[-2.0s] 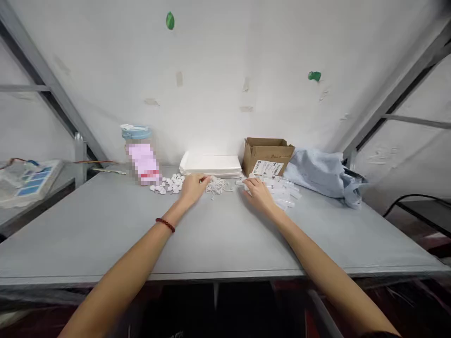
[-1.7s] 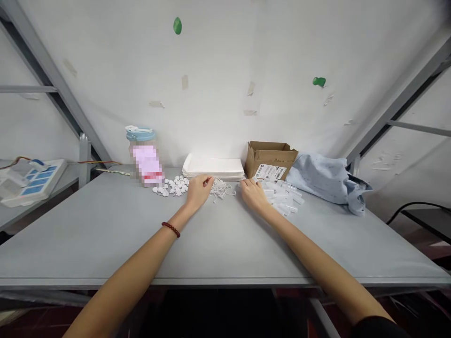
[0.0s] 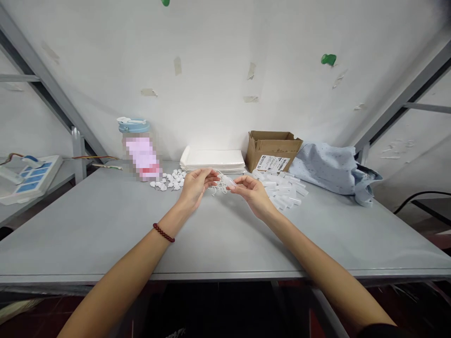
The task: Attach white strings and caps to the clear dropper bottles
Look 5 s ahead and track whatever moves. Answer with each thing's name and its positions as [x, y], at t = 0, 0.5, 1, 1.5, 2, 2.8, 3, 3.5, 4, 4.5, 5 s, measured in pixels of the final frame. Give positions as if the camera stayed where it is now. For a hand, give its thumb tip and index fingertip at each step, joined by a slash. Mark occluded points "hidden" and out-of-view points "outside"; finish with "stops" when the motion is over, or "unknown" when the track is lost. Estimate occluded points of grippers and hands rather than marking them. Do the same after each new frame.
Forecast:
white string with cap: [220, 175] [220, 174] [219, 175] [220, 177] [219, 175] [218, 174] [218, 175] [223, 174] [224, 176] [225, 178] [228, 180]
left hand: [213, 167]/[215, 173] [214, 167]/[215, 174] [214, 168]/[215, 175] [214, 170]/[216, 176] [215, 171]/[217, 176] [212, 169]/[214, 175] [215, 171]/[216, 177] [224, 177]/[220, 182] [226, 176]/[225, 176] [229, 180]/[229, 182] [231, 186]/[233, 190]
right hand: [231, 188]/[236, 184] [231, 188]/[236, 183] [233, 187]/[237, 183] [233, 185]/[238, 181] [233, 186]/[238, 182] [234, 184]/[237, 180] [234, 184]/[237, 181] [232, 187]/[234, 182] [231, 188]/[232, 184] [229, 190]/[231, 185] [227, 192]/[225, 181]

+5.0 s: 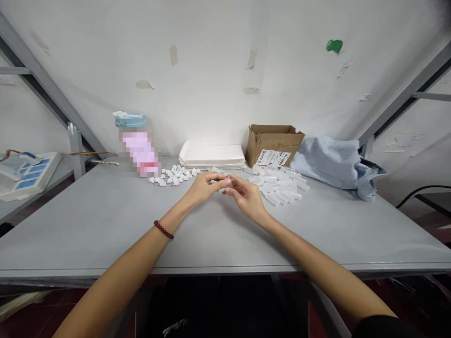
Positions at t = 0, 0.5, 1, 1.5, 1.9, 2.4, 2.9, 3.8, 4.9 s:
clear dropper bottle: [229, 182] [233, 182] [234, 184] [233, 187] [232, 187] [194, 195] [159, 197] [151, 198] [149, 201]
white string with cap: [227, 175] [233, 166] [237, 166] [233, 170] [233, 174] hidden hidden hidden hidden
left hand: [231, 181]/[232, 185] [237, 193]/[236, 172] [237, 191]/[238, 179] [237, 196]/[235, 176] [234, 195]/[236, 178] [196, 205]/[197, 189] [159, 210]/[165, 194] [152, 210]/[159, 191] [201, 185]/[208, 175]
right hand: [226, 188]/[224, 176] [233, 178]/[228, 177] [241, 167]/[230, 176] [233, 176]/[227, 179] [233, 178]/[226, 178] [230, 179]/[226, 185] [230, 181]/[230, 185] [231, 179]/[231, 183] [261, 175]/[256, 173]

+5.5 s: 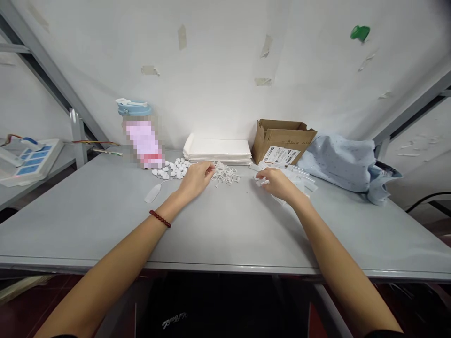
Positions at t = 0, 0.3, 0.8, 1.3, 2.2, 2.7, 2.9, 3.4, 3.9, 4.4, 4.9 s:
clear dropper bottle: [261, 181] [258, 179] [238, 172] [234, 177] [233, 176] [234, 180] stops
white string with cap: [214, 168] [219, 162] [223, 167] [224, 168] [222, 168] [225, 168] [226, 166] [229, 164] [230, 166] [230, 169] [235, 169]
left hand: [213, 171]/[215, 172] [219, 171]/[217, 171] [226, 173]/[223, 171] [227, 174]/[223, 173] [229, 171]/[225, 176] [232, 177]/[230, 174] [233, 177]/[233, 175] [235, 176]/[235, 183] [232, 173]/[234, 176] [233, 176]/[231, 178] [237, 192]/[239, 173]
right hand: [268, 184]/[256, 180] [266, 182]/[251, 179] [243, 176]/[246, 172] [234, 183]/[238, 177] [236, 184]/[233, 173] [235, 186]/[232, 175] [235, 187]/[231, 170] [235, 185]/[229, 171] [233, 183]/[231, 171] [232, 185]/[232, 173] [235, 179]/[233, 174]

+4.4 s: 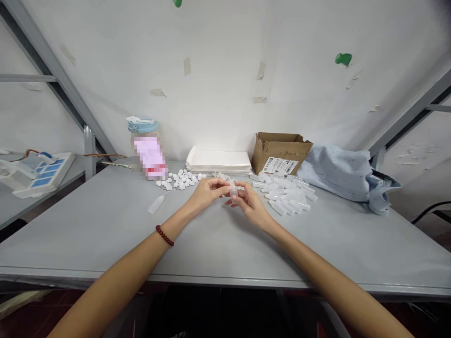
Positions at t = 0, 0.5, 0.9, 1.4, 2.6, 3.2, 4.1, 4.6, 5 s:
clear dropper bottle: [233, 192] [235, 191] [228, 195] [181, 200] [162, 206] stops
white string with cap: [230, 180] [235, 180] [229, 184] hidden hidden hidden [169, 194] stops
left hand: [233, 187]/[231, 189] [237, 203]/[239, 184] [228, 204]/[230, 191] [178, 209]/[182, 194] [156, 214]/[168, 200] [154, 215]/[167, 198] [221, 196]/[221, 196] [208, 192]/[211, 195] [214, 194]/[215, 191]
right hand: [232, 195]/[232, 184] [234, 190]/[233, 185] [230, 195]/[222, 190] [226, 200]/[222, 192] [233, 189]/[228, 196] [234, 189]/[230, 196] [262, 185]/[258, 182] [265, 190]/[258, 186] [265, 190]/[256, 185]

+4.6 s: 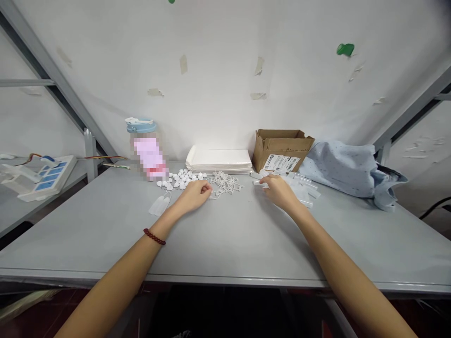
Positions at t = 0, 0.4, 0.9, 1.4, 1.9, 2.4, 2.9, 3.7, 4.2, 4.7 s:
clear dropper bottle: [258, 182] [258, 182] [257, 182] [256, 177] [236, 187] [232, 193] [231, 190] [231, 194] [232, 196] [197, 194]
white string with cap: [211, 190] [215, 191] [217, 190] [221, 187] [226, 186] [226, 188] [226, 182] [229, 187] [233, 185] hidden
left hand: [209, 192]/[212, 194] [215, 193]/[216, 191] [216, 189]/[218, 191] [224, 186]/[220, 189] [229, 187]/[226, 187] [231, 189]/[225, 187] [227, 185]/[227, 189] [231, 194]/[232, 200] [235, 206]/[236, 187] [198, 203]/[198, 188]
right hand: [267, 189]/[260, 184] [266, 188]/[257, 183] [265, 186]/[258, 182] [256, 179]/[255, 174] [238, 189]/[240, 185] [232, 193]/[231, 190] [232, 193]/[230, 186] [231, 196]/[229, 187] [232, 193]/[230, 190] [226, 204]/[225, 193]

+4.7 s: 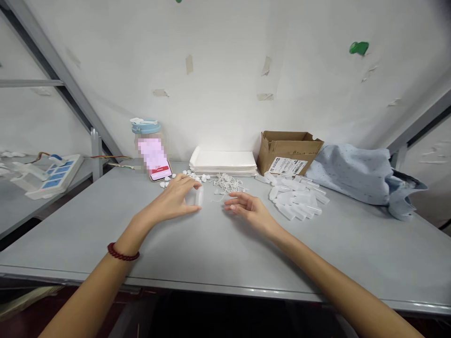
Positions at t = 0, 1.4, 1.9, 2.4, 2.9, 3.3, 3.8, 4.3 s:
clear dropper bottle: [199, 196] [171, 208] stops
clear dropper bottle: hidden hidden hidden hidden [270, 192] [262, 188] [239, 194] [235, 198]
left hand: [200, 206]/[201, 191] [169, 219]/[178, 201] [193, 196]/[197, 187] [223, 193]/[224, 197] [227, 189]/[227, 194] [229, 186]/[229, 196] [235, 188]/[233, 200] [234, 189]/[230, 201]
right hand: [229, 208]/[228, 197] [230, 202]/[231, 201] [240, 194]/[240, 191] [278, 181]/[273, 177] [283, 194]/[267, 191] [270, 191]/[259, 188] [242, 198]/[235, 192] [237, 204]/[230, 185]

